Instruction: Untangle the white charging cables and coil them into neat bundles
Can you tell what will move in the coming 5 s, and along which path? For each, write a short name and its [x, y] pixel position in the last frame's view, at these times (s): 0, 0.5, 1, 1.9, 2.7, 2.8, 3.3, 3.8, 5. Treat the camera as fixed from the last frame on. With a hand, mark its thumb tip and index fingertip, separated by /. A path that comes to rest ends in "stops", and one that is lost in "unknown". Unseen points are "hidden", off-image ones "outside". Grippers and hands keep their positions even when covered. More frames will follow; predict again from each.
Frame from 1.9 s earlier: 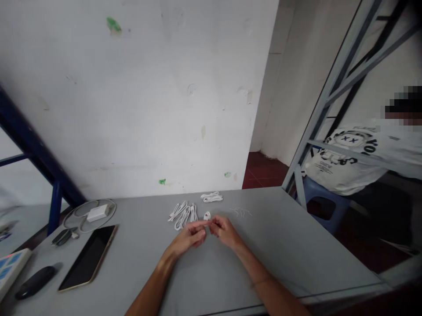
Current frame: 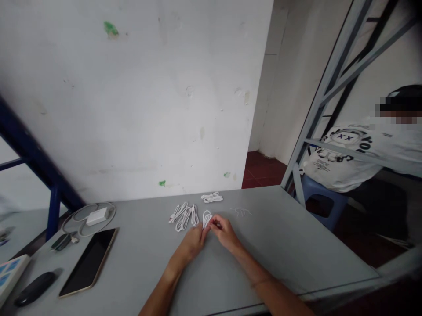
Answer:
white charging cable: [206, 220] [199, 219] [197, 219] [195, 218] hidden hidden hidden hidden hidden
white charging cable: [213, 199] [213, 199] [213, 199] [211, 207] [202, 229] [202, 231] [204, 235] [207, 230] [202, 230]
thin white twist tie: [210, 223] [202, 228] [236, 208] hidden hidden hidden hidden hidden hidden
left hand: [208, 227]/[207, 235] [199, 228]/[200, 232] unknown
right hand: [209, 225]/[209, 227] [205, 232]/[201, 236] [239, 210]/[238, 209] [218, 211]/[215, 208] [205, 225]/[203, 226] [204, 227]/[203, 228] [205, 225]/[206, 228] [209, 223]/[210, 224] [206, 233]/[208, 241]

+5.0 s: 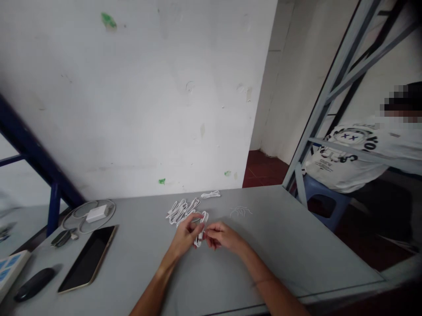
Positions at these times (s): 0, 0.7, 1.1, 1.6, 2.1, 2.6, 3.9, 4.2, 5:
white charging cable: [201, 229] [203, 231] [203, 233] [207, 223] [209, 227] [207, 240] [206, 224] [209, 235] [204, 231]
left hand: [205, 224]/[204, 219] [211, 253]/[211, 222] [205, 222]/[202, 250] [208, 230]/[206, 212] [214, 239]/[210, 217] [210, 241]/[207, 219] [211, 230]/[211, 230] [206, 229]/[208, 225] [204, 222]/[207, 220]
right hand: [206, 233]/[208, 241] [208, 232]/[210, 236] [207, 230]/[211, 238] [210, 226]/[217, 234] [211, 224]/[214, 231] [207, 233]/[212, 238] [213, 230]/[214, 232] [210, 232]/[214, 235] [207, 229]/[205, 233]

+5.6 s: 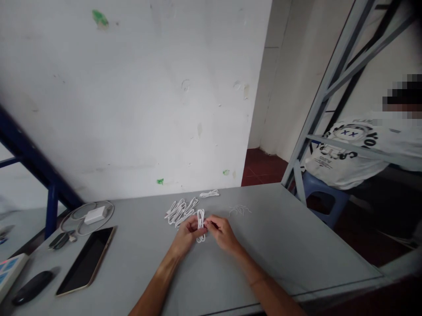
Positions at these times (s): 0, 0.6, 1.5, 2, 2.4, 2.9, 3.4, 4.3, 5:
white charging cable: [200, 226] [201, 227] [202, 222] [190, 217] hidden hidden hidden hidden hidden
white charging cable: [209, 193] [209, 193] [209, 193] [209, 193] [205, 195] [205, 210] [201, 220] [203, 222] [210, 227]
thin white twist tie: hidden hidden [210, 217] [234, 209] hidden hidden hidden hidden hidden
left hand: [209, 231]/[206, 223] [206, 227]/[205, 225] [200, 229]/[204, 220] [189, 222]/[188, 212] [197, 220]/[199, 214] [197, 225]/[200, 223] [203, 223]/[203, 228] [205, 224]/[201, 235] [211, 232]/[209, 244]
right hand: [206, 223]/[206, 231] [208, 228]/[211, 231] [210, 219]/[209, 220] [240, 208]/[240, 206] [212, 203]/[209, 194] [210, 209]/[207, 213] [204, 225]/[204, 225] [206, 227]/[204, 220] [208, 218]/[206, 225]

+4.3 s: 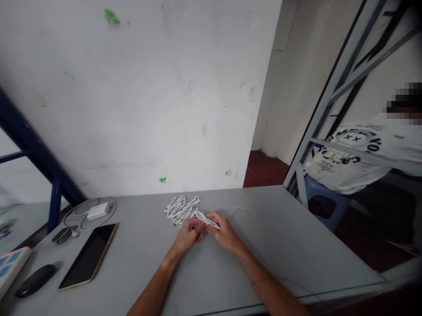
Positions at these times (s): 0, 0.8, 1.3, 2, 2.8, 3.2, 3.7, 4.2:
white charging cable: [207, 220] [214, 226] [211, 225] [207, 224] [210, 225] [207, 226] [209, 222] [215, 225]
left hand: [208, 223]/[204, 234] [214, 231]/[211, 243] [203, 224]/[205, 230] [204, 224]/[203, 234] [201, 233]/[210, 234] [199, 227]/[205, 229] [205, 229]/[210, 234] [203, 227]/[205, 235]
right hand: [209, 226]/[207, 219] [211, 217]/[208, 224] [218, 213]/[209, 222] [209, 232]/[206, 228] [212, 227]/[210, 213] unknown

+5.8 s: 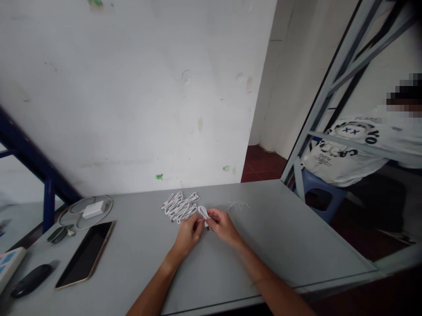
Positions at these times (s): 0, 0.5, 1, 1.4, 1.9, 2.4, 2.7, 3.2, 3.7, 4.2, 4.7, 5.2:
white charging cable: [204, 217] [208, 221] [208, 222] [207, 226] [207, 221] [202, 219] [202, 220] [201, 220] [206, 229] stops
thin white twist tie: hidden [198, 219] [196, 212] [201, 211] [209, 207] [230, 207] hidden hidden hidden hidden hidden hidden
left hand: [205, 220]/[203, 227] [203, 220]/[201, 224] [201, 213]/[199, 219] [200, 213]/[199, 216] [212, 222]/[209, 223] [198, 219]/[194, 217] [199, 227]/[196, 215] [185, 218]/[189, 211] [201, 240]/[198, 220] [196, 249]/[188, 224] [196, 249]/[188, 224] [196, 244]/[193, 223]
right hand: [206, 221]/[204, 215] [208, 222]/[205, 216] [207, 223]/[202, 216] [205, 220]/[202, 214] [211, 211]/[207, 216] [237, 212]/[231, 200] [224, 218]/[220, 208] [221, 214]/[222, 204] [217, 241]/[216, 216] [222, 248]/[223, 217] [222, 248]/[223, 218] [219, 241]/[220, 219]

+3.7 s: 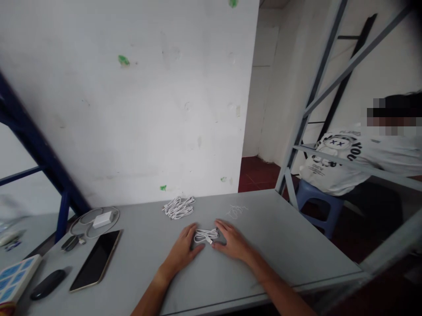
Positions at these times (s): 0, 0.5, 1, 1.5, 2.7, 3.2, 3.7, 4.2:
white charging cable: [206, 235] [206, 235] [206, 235] [206, 235] [209, 232] [205, 233] [195, 225] [196, 227]
left hand: [201, 246]/[199, 227] [196, 254]/[189, 231] [196, 254]/[189, 231] [197, 249]/[193, 230] [209, 232]/[207, 228] [195, 217]/[197, 226] [181, 212]/[183, 219] [185, 215]/[186, 221]
right hand: [216, 246]/[214, 223] [220, 252]/[221, 224] [220, 253]/[221, 224] [218, 246]/[218, 226] [215, 222]/[216, 228] [230, 210]/[229, 213] unknown

